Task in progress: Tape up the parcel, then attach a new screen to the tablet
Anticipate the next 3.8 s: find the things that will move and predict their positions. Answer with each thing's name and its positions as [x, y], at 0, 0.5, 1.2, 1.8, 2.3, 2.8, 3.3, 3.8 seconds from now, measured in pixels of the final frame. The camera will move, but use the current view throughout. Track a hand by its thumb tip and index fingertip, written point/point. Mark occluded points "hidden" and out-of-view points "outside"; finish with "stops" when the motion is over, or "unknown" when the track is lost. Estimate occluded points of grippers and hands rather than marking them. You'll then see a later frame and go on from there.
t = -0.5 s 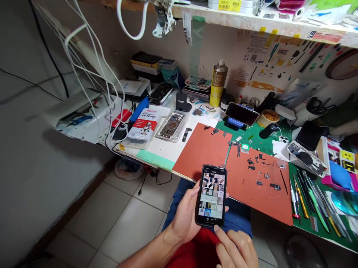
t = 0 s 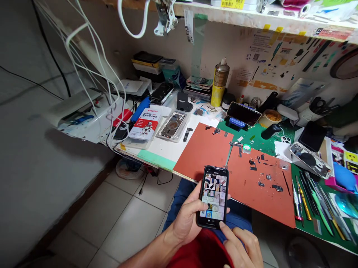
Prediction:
left hand: [209, 206]/[215, 181] [209, 197]/[212, 178] [206, 191]/[215, 178] [204, 190]/[212, 174] [201, 190]/[213, 178] [203, 190]/[214, 177] stops
right hand: [226, 267]/[222, 247] [231, 262]/[224, 246] [228, 259]/[224, 243] [225, 266]/[219, 246] outside/[222, 253] [222, 263]/[217, 246] outside/[221, 254] [225, 264]/[220, 246]

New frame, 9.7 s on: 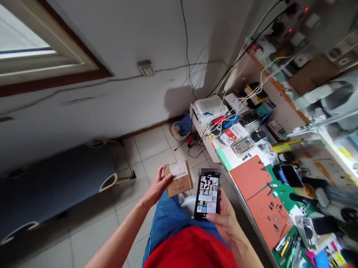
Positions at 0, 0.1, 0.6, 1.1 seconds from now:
black smartphone: [208, 197] [209, 193] [201, 193] [197, 212]
small cardboard box: [178, 178] [182, 178] [189, 179] [196, 182]
left hand: [172, 173]/[169, 166] [175, 174]/[171, 168] [185, 176]/[183, 170] [190, 180]/[191, 173]
right hand: [209, 219]/[211, 185] [212, 212]/[212, 183] [206, 203]/[204, 187] [202, 223]/[201, 202]

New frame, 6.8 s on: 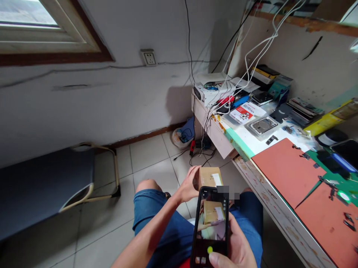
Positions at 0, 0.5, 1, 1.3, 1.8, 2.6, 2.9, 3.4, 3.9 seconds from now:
black smartphone: [211, 227] [212, 228] [212, 228] [212, 227] [214, 223] [229, 221] [229, 222] [229, 218] [228, 217]
small cardboard box: [209, 179] [209, 179] [209, 179] [209, 178] [206, 180] [192, 184] [192, 185] [189, 186] [189, 187]
left hand: [206, 192]/[201, 167] [205, 192]/[201, 167] [205, 192]/[202, 167] [205, 192]/[202, 166] [204, 193]/[199, 168] [189, 189]/[180, 167] [188, 190]/[179, 168] [185, 191]/[176, 169] [185, 192]/[176, 170]
right hand: [215, 257]/[212, 210] [215, 251]/[213, 212] [214, 253]/[218, 210] [215, 258]/[217, 208] [226, 264]/[217, 208] [239, 257]/[230, 203] [243, 266]/[231, 204] [241, 257]/[231, 201] [237, 247]/[230, 201]

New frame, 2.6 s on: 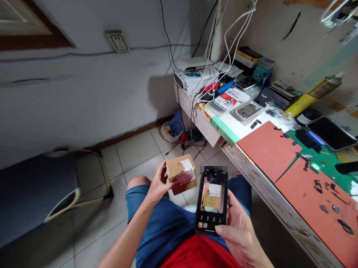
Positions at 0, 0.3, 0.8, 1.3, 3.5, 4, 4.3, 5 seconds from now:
black smartphone: [212, 202] [212, 203] [213, 199] [213, 198] [218, 197] [217, 194] stops
small cardboard box: [181, 174] [180, 175] [178, 177] [178, 177] [283, 147] stops
left hand: [178, 180]/[168, 160] [176, 181]/[167, 161] [173, 182]/[163, 163] [173, 182]/[164, 163] [216, 205]/[219, 185] [218, 204]/[218, 185] stops
right hand: [219, 230]/[214, 186] [223, 237]/[215, 187] [223, 231]/[215, 185] [220, 222]/[215, 185] [226, 200]/[227, 186] [219, 207]/[224, 187] [223, 206]/[226, 188] [227, 204]/[229, 189]

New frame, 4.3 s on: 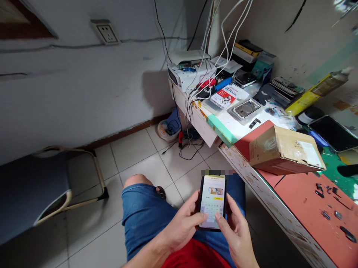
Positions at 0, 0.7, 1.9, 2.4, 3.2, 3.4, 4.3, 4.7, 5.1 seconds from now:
left hand: [212, 216]/[214, 192] [213, 214]/[214, 190] [215, 212]/[216, 189] [212, 208]/[215, 190] [214, 211]/[216, 192] [214, 212]/[217, 191] [206, 209]/[213, 187] [206, 208]/[214, 186] [207, 206]/[214, 186]
right hand: [218, 214]/[222, 194] [222, 213]/[225, 195] [218, 208]/[223, 193] [224, 205]/[221, 195] [225, 203]/[221, 197] [226, 202]/[221, 197] [223, 220]/[227, 195] stops

